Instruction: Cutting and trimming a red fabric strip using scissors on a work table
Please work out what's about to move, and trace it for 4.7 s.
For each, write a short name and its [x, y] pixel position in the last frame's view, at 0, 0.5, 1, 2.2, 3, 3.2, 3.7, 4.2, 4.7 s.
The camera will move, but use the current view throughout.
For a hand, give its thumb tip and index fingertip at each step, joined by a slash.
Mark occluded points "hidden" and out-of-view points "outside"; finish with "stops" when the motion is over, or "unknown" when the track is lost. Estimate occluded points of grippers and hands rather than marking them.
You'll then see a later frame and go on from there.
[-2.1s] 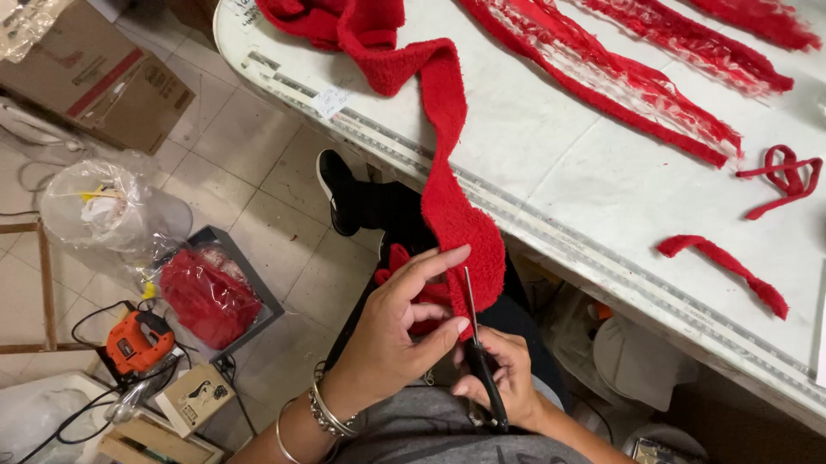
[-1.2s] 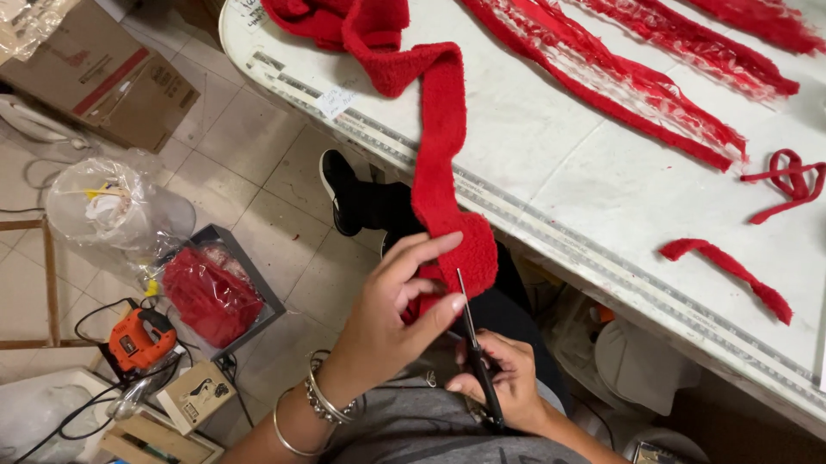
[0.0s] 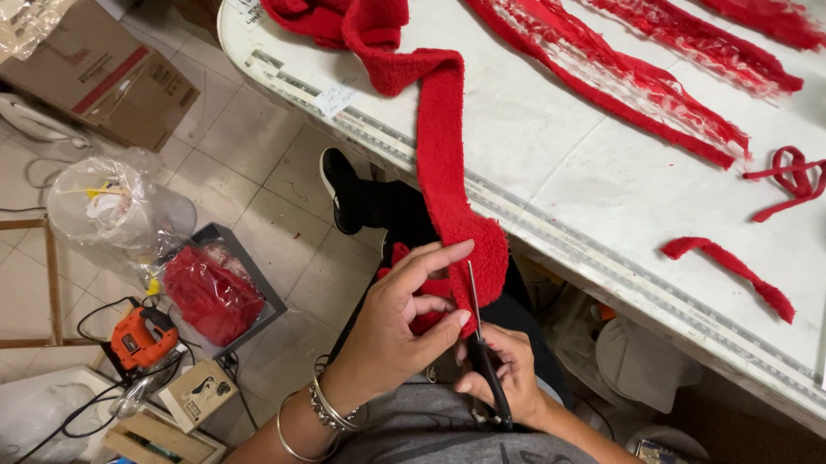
left hand: [467, 312]/[474, 245] [466, 314]/[475, 246] [456, 292]/[462, 234] [465, 313]/[465, 241] [457, 290]/[462, 229] [462, 298]/[465, 230] [466, 309]/[466, 234] [464, 313]/[467, 237] [464, 307]/[461, 233]

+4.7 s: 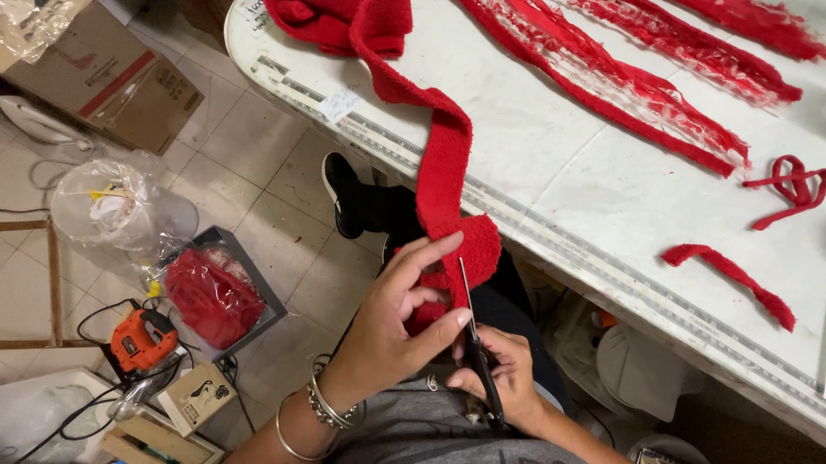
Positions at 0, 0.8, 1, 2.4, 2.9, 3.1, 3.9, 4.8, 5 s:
left hand: [464, 311]/[462, 237] [463, 311]/[463, 239] [464, 314]/[464, 241] [451, 287]/[455, 230] [457, 308]/[460, 240] [458, 310]/[461, 242] [460, 312]/[461, 242] [451, 301]/[457, 238] [456, 305]/[457, 238]
right hand: [447, 381]/[457, 359] [461, 387]/[453, 354] [457, 384]/[456, 355] [444, 380]/[455, 360] [460, 389]/[452, 351] [457, 385]/[453, 353] [447, 378]/[455, 358] [463, 393]/[452, 354] [460, 388]/[450, 350]

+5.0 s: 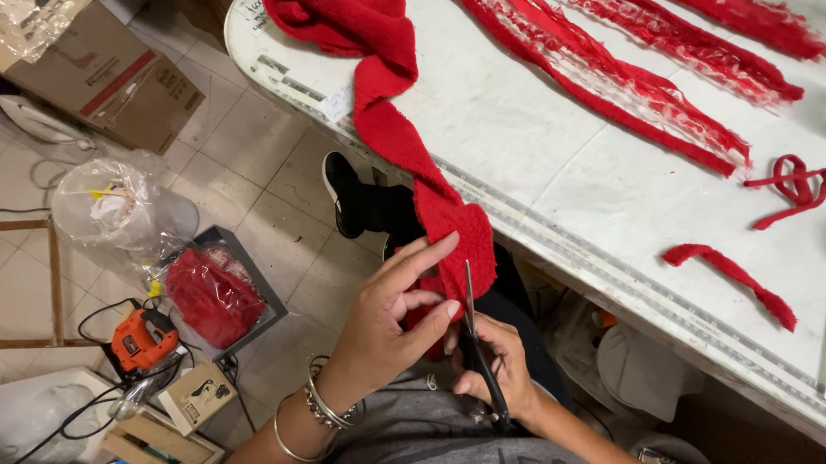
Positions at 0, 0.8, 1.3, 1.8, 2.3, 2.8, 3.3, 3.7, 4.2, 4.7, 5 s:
right hand: [459, 388]/[449, 350] [451, 380]/[453, 356] [445, 378]/[454, 359] [446, 384]/[455, 359] [458, 390]/[451, 356] [448, 383]/[453, 357] [447, 380]/[455, 358] [443, 376]/[455, 359] [446, 384]/[454, 361] [457, 389]/[452, 353] [453, 386]/[451, 354]

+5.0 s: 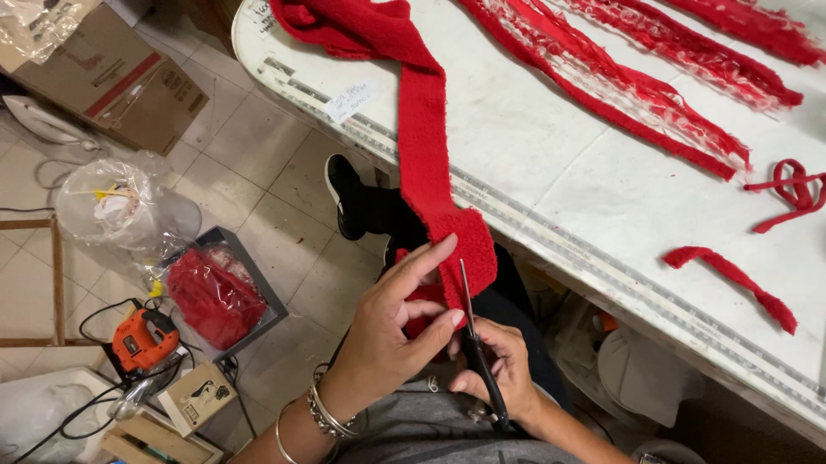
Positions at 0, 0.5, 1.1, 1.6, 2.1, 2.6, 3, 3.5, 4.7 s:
left hand: [459, 314]/[455, 240] [459, 315]/[455, 242] [454, 305]/[451, 243] [454, 304]/[454, 241] [459, 311]/[456, 244] [460, 310]/[458, 242] [460, 311]/[458, 244] [444, 285]/[451, 238] [456, 311]/[452, 245]

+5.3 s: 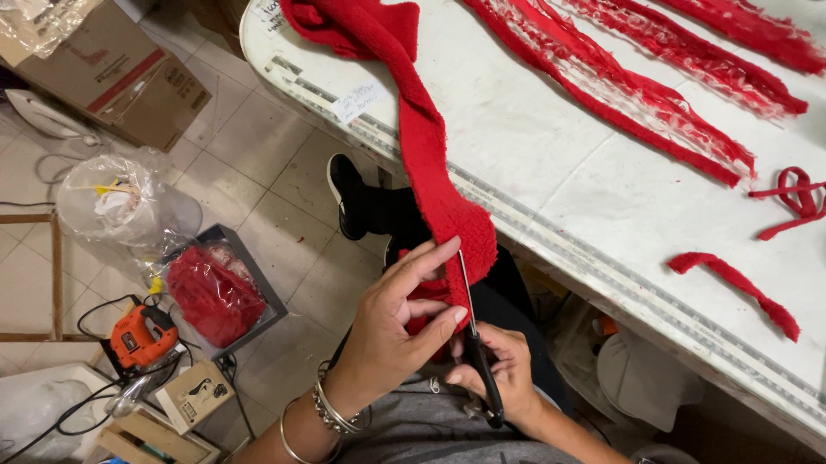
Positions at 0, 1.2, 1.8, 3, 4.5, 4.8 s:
left hand: [465, 313]/[460, 244] [453, 309]/[454, 246] [455, 310]/[451, 244] [441, 295]/[438, 231] [453, 312]/[450, 240] [444, 289]/[443, 234]
right hand: [447, 377]/[458, 358] [452, 382]/[449, 351] [444, 378]/[450, 355] [452, 393]/[450, 359] [441, 378]/[450, 358] [438, 377]/[450, 359]

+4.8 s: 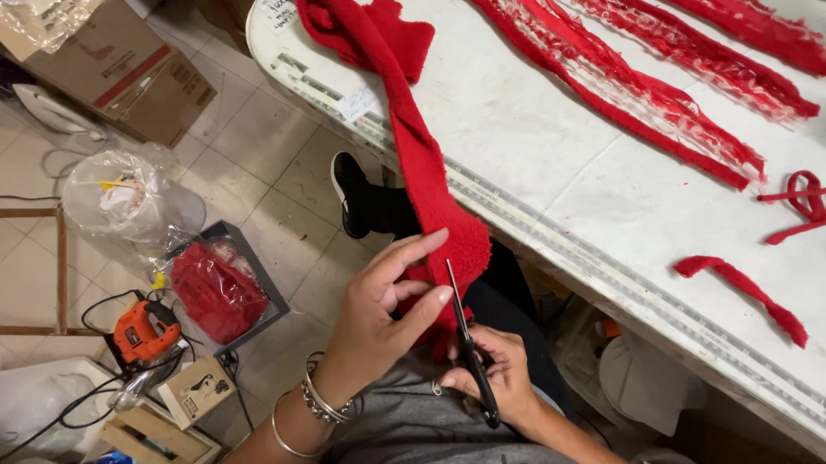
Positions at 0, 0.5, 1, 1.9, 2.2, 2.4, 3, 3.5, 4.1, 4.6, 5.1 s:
left hand: [448, 290]/[447, 234] [453, 309]/[452, 241] [457, 308]/[453, 240] [446, 288]/[449, 234] [454, 302]/[453, 236] [453, 305]/[451, 240] [456, 308]/[448, 236] [459, 309]/[451, 239] [446, 293]/[447, 229] [455, 303]/[455, 236] [457, 306]/[456, 238]
right hand: [441, 378]/[452, 360] [457, 386]/[449, 352] [448, 380]/[454, 359] [442, 375]/[454, 358] [460, 383]/[451, 354] [454, 381]/[450, 348] [448, 374]/[451, 355] [440, 374]/[453, 356] [458, 386]/[449, 355] [453, 376]/[452, 351] [448, 376]/[452, 356]

